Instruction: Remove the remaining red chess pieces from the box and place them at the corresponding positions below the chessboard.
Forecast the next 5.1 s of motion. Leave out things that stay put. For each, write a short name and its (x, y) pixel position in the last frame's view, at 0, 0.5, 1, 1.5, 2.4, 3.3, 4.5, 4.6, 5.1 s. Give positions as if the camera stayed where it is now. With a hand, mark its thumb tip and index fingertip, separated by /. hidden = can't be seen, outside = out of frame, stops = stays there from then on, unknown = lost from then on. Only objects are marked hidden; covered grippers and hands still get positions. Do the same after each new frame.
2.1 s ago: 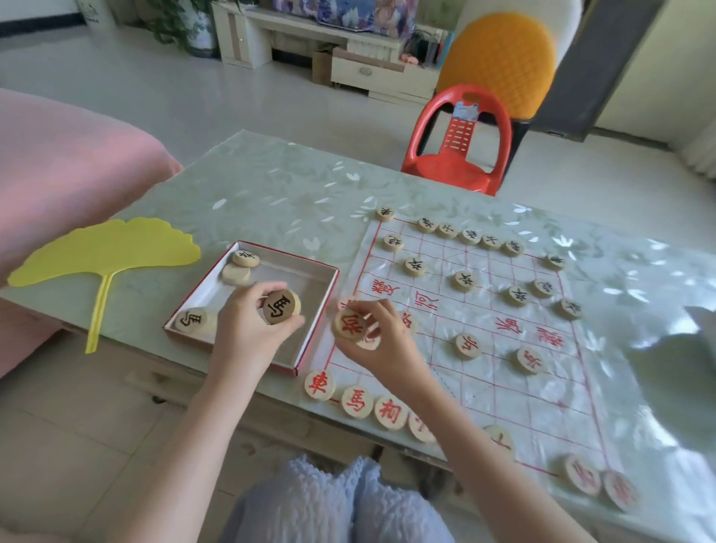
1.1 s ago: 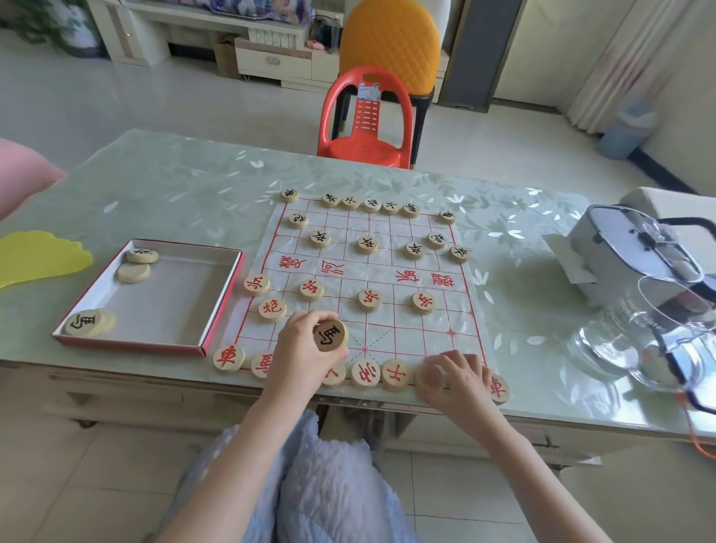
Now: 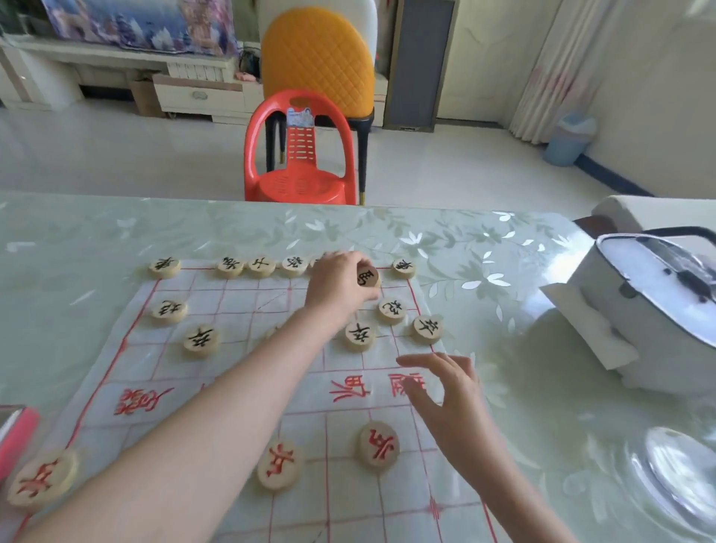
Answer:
black horse chess piece: (367, 277) (381, 262) (375, 267) stops
left hand: (382, 294)/(370, 264) (389, 272)/(383, 248) (391, 268)/(382, 240) (106, 400)/(117, 378) outside outside outside outside outside
right hand: (401, 374)/(392, 355) (393, 353)/(387, 330) (391, 364)/(384, 340) (280, 457)/(261, 427) outside outside outside outside outside/(257, 506)

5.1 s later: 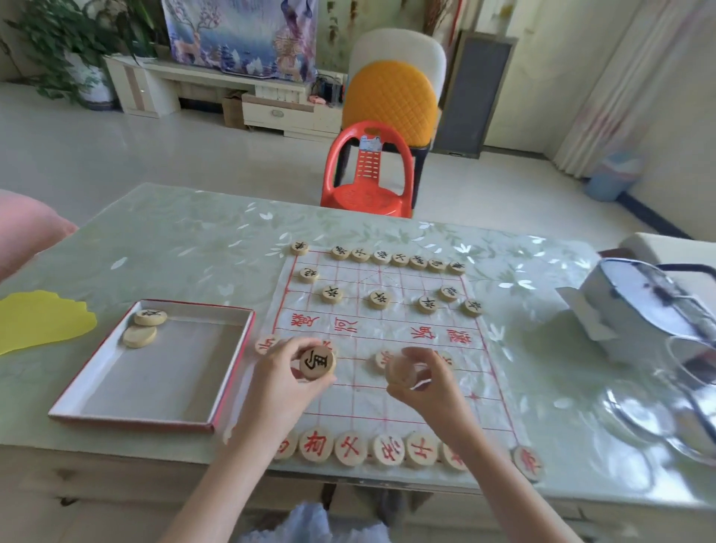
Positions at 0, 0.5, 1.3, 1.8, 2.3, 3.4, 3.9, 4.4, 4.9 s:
black horse chess piece: (317, 360) (422, 346) (415, 346) (350, 294) (327, 241) (319, 249) stops
red soldier chess piece: (401, 372) (500, 367) stops
black soldier chess piece: (150, 317) (150, 317) (150, 317) (150, 317) (150, 317) (150, 317) (147, 316) (145, 337) (116, 348)
red cannon chess piece: (139, 336) (139, 336) (139, 336) (139, 336) (139, 336) (139, 336) (145, 345) (153, 355) (151, 354)
left hand: (335, 382)/(323, 345) (437, 363)/(430, 331) (427, 363)/(424, 333) (363, 307)/(358, 282) (336, 247)/(331, 231) (237, 293)/(236, 277) (151, 341)/(154, 324) (158, 346)/(161, 330) (140, 359)/(122, 327)
right hand: (388, 387)/(400, 353) (487, 379)/(495, 354) (486, 378)/(493, 354) (385, 315)/(385, 297) (363, 284)/(360, 273) (326, 305)/(324, 291) (277, 337)/(272, 320) (207, 349)/(200, 334) (146, 362)/(150, 347)

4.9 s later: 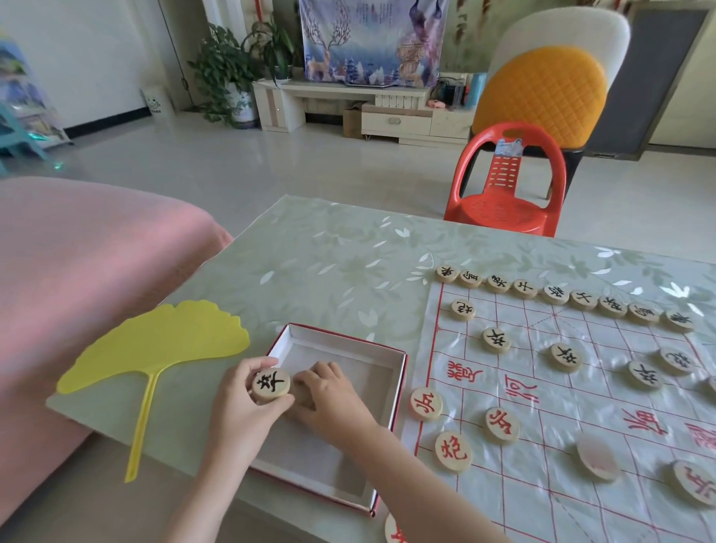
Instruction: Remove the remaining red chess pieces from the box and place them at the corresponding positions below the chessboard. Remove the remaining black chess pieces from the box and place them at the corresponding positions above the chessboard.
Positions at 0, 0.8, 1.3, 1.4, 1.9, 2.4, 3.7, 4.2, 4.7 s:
black soldier chess piece: (271, 384) (292, 401) (456, 458) (494, 471) (622, 523) (623, 494) (436, 321) (431, 324) (431, 324)
red cannon chess piece: (300, 393) (348, 377) (532, 482) (572, 499) outside outside outside stops
left hand: (292, 400)/(279, 364) (314, 425)/(302, 374) (479, 494)/(468, 424) (520, 510)/(503, 436) outside/(637, 494) (657, 532)/(637, 469) (457, 332)/(439, 310) (453, 319)/(437, 303) (445, 434)/(458, 424)
right hand: (295, 401)/(298, 382) (339, 390)/(350, 352) (518, 505)/(526, 451) (559, 523)/(567, 467) outside outside (588, 438)/(586, 414) (581, 453)/(580, 426) (540, 540)/(530, 500)

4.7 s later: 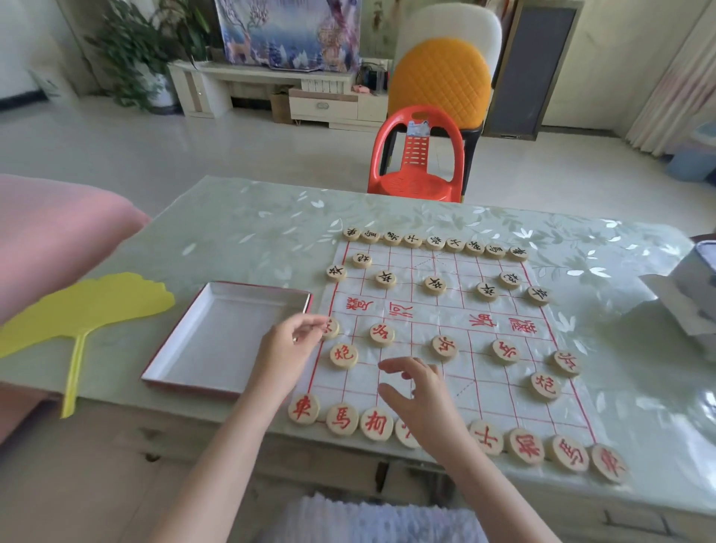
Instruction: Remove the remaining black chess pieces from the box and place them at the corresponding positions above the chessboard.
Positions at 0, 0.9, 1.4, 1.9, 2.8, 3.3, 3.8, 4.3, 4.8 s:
left hand: (321, 329)/(331, 322) (315, 421)/(303, 381) (317, 415)/(302, 382) (386, 436)/(380, 393) (383, 437)/(380, 391) (387, 438)/(378, 392) (387, 438)/(378, 394) (440, 447)/(432, 395) (477, 449)/(451, 407)
right hand: (378, 379)/(375, 359) (328, 433)/(341, 387) (330, 434)/(345, 384) (398, 448)/(413, 400) (410, 444)/(412, 395) (402, 443)/(412, 408) (404, 443)/(412, 406) (497, 460)/(505, 419) (472, 452)/(485, 413)

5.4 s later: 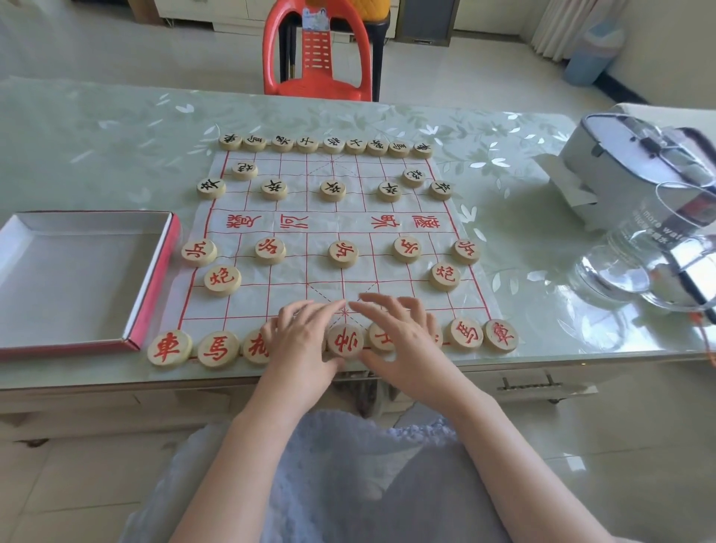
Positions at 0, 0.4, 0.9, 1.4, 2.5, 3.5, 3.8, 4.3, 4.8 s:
left hand: (348, 347)/(345, 289) (320, 337)/(325, 293) (311, 347)/(311, 303) (312, 346)/(311, 305) (344, 347)/(338, 297) (358, 348)/(355, 304) (370, 347)/(361, 296) (404, 350)/(403, 295) (404, 347)/(403, 300)
right hand: (359, 344)/(346, 296) (322, 347)/(342, 290) (334, 353)/(334, 300) (337, 359)/(341, 313) (377, 351)/(394, 307) (377, 353)/(385, 316) (404, 347)/(415, 298) (430, 345)/(420, 299) (420, 348)/(417, 308)

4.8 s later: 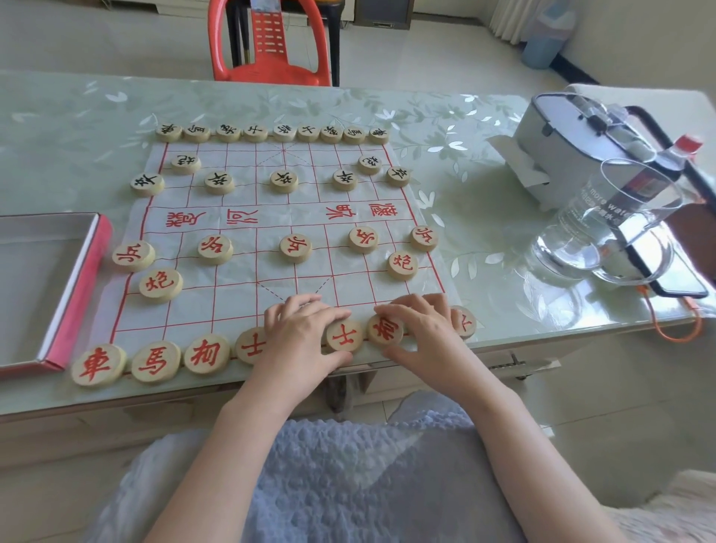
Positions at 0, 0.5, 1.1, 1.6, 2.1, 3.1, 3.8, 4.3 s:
left hand: (360, 343)/(357, 294) (361, 341)/(358, 294) (364, 346)/(359, 293) (411, 342)/(404, 289) (403, 337)/(400, 295) (405, 342)/(397, 292) (326, 279)/(329, 256) (249, 268)/(248, 245)
right hand: (377, 342)/(373, 300) (370, 348)/(391, 307) (371, 346)/(391, 299) (427, 343)/(429, 288) (409, 345)/(421, 308) (449, 337)/(453, 293) (388, 273)/(409, 250) (388, 272)/(408, 236)

